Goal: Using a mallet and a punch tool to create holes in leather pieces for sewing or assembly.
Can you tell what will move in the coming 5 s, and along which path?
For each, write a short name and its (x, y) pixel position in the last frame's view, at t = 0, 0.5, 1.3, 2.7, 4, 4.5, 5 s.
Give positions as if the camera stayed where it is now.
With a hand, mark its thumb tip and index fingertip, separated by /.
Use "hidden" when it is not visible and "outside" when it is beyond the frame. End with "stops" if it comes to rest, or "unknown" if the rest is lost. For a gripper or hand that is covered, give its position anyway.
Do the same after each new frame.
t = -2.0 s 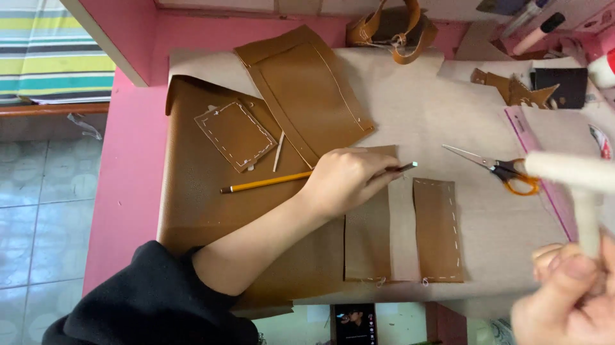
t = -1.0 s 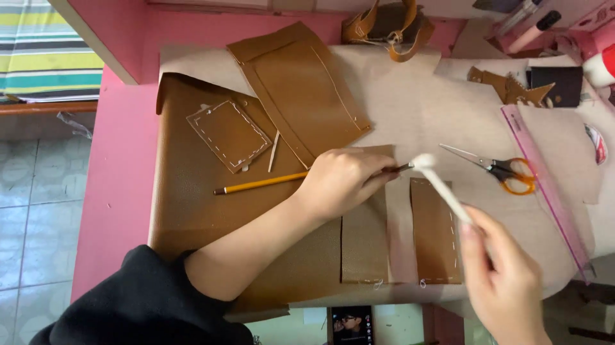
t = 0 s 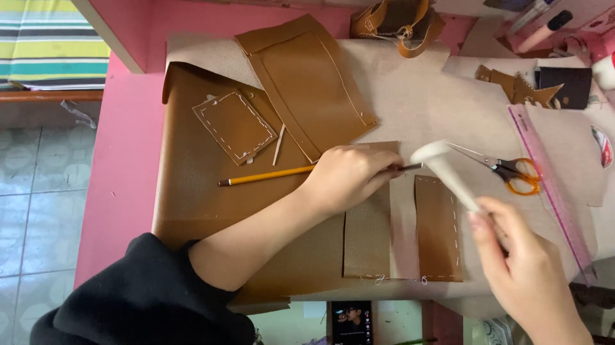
white mallet: (456, 185) (454, 185) outside outside hidden outside (412, 285)
right hand: (473, 228)/(475, 209) (485, 221)/(482, 204) outside outside outside outside outside

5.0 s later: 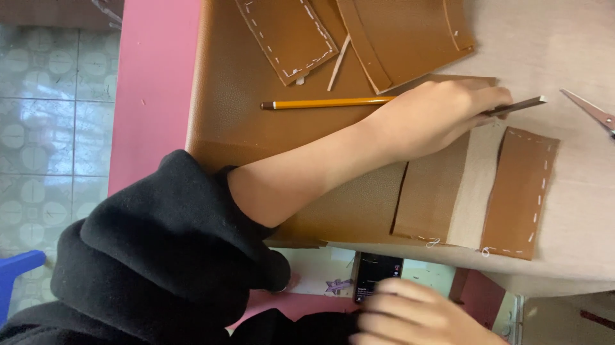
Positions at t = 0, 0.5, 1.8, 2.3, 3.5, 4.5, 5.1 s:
white mallet: (486, 255) outside outside outside (551, 169) (601, 140) outside
right hand: (369, 344)/(359, 338) outside outside outside (566, 216)/(558, 201) outside outside

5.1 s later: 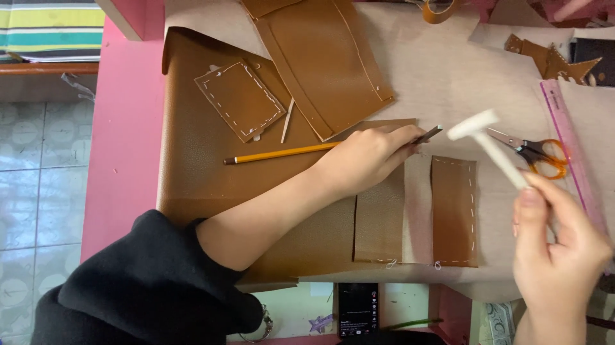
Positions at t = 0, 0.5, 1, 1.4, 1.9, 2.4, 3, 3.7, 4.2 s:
white mallet: (500, 159) (541, 154) (491, 154) (484, 161) (485, 156) (473, 153) (459, 155) (478, 156) (477, 156)
left hand: (411, 148)/(421, 141) (424, 144)/(437, 127) (423, 145)/(424, 133) (422, 146)/(429, 130) (424, 147)/(430, 132) (424, 147)/(432, 136) (424, 150)/(426, 142) (423, 149)/(430, 141) (423, 151)/(431, 139)
right hand: (533, 190)/(524, 176) (527, 192)/(525, 188) (502, 182)/(504, 161) (499, 186)/(504, 169) (502, 179)/(506, 162) (491, 181)/(485, 165) (474, 181)/(473, 164) (491, 183)/(490, 166) (489, 185)/(486, 165)

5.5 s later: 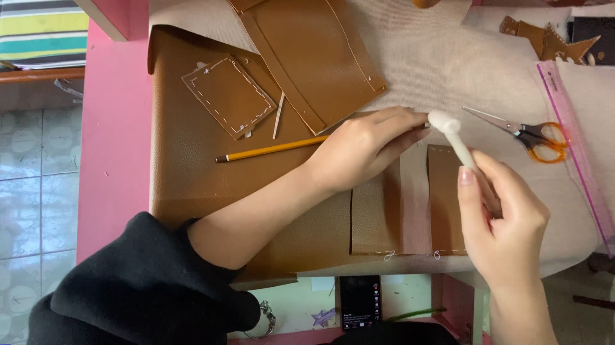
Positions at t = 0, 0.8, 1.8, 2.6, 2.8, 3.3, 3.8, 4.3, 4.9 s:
white mallet: (461, 150) (473, 157) (455, 156) (470, 151) (466, 148) (476, 146) (475, 147) (461, 143) (460, 152)
right hand: (469, 172)/(466, 160) (480, 176)/(478, 155) (466, 173)/(459, 156) (479, 169)/(476, 149) (475, 167)/(472, 147) (489, 166)/(481, 150) (487, 167)/(480, 148) (475, 164)/(465, 152) (463, 172)/(452, 147)

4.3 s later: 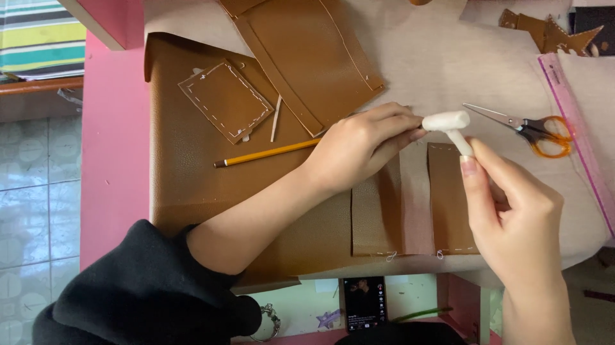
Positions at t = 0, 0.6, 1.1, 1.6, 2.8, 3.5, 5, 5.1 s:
white mallet: (459, 141) (459, 150) (541, 165) (575, 181) (467, 174) (474, 171) (461, 170) (458, 168)
left hand: (417, 136)/(425, 126) (412, 140)/(422, 127) (415, 138)/(422, 130) (412, 139)/(420, 128) (412, 142)/(419, 131) (408, 142)/(417, 131) (410, 145)/(413, 137) (410, 142)/(409, 137)
right hand: (473, 162)/(463, 150) (462, 171)/(450, 145) (535, 225)/(496, 184) (518, 253)/(487, 250) (461, 229)/(423, 228) (477, 221)/(433, 220) (445, 249)/(404, 228) (443, 241)/(398, 225)

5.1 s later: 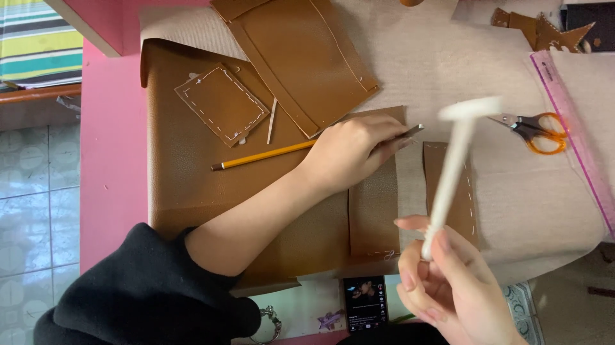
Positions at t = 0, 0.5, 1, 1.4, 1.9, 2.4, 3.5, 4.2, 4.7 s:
white mallet: (454, 165) (459, 173) (558, 179) (447, 170) (436, 172) (452, 171) (524, 161) (499, 168) (513, 169)
right hand: (440, 238)/(396, 223) (424, 255)/(385, 236) (488, 241)/(445, 238) (472, 231)/(464, 272) (460, 229)/(448, 267) (482, 226)/(466, 266) (554, 253)/(508, 282) (502, 243)/(464, 275) (502, 246)/(463, 270)

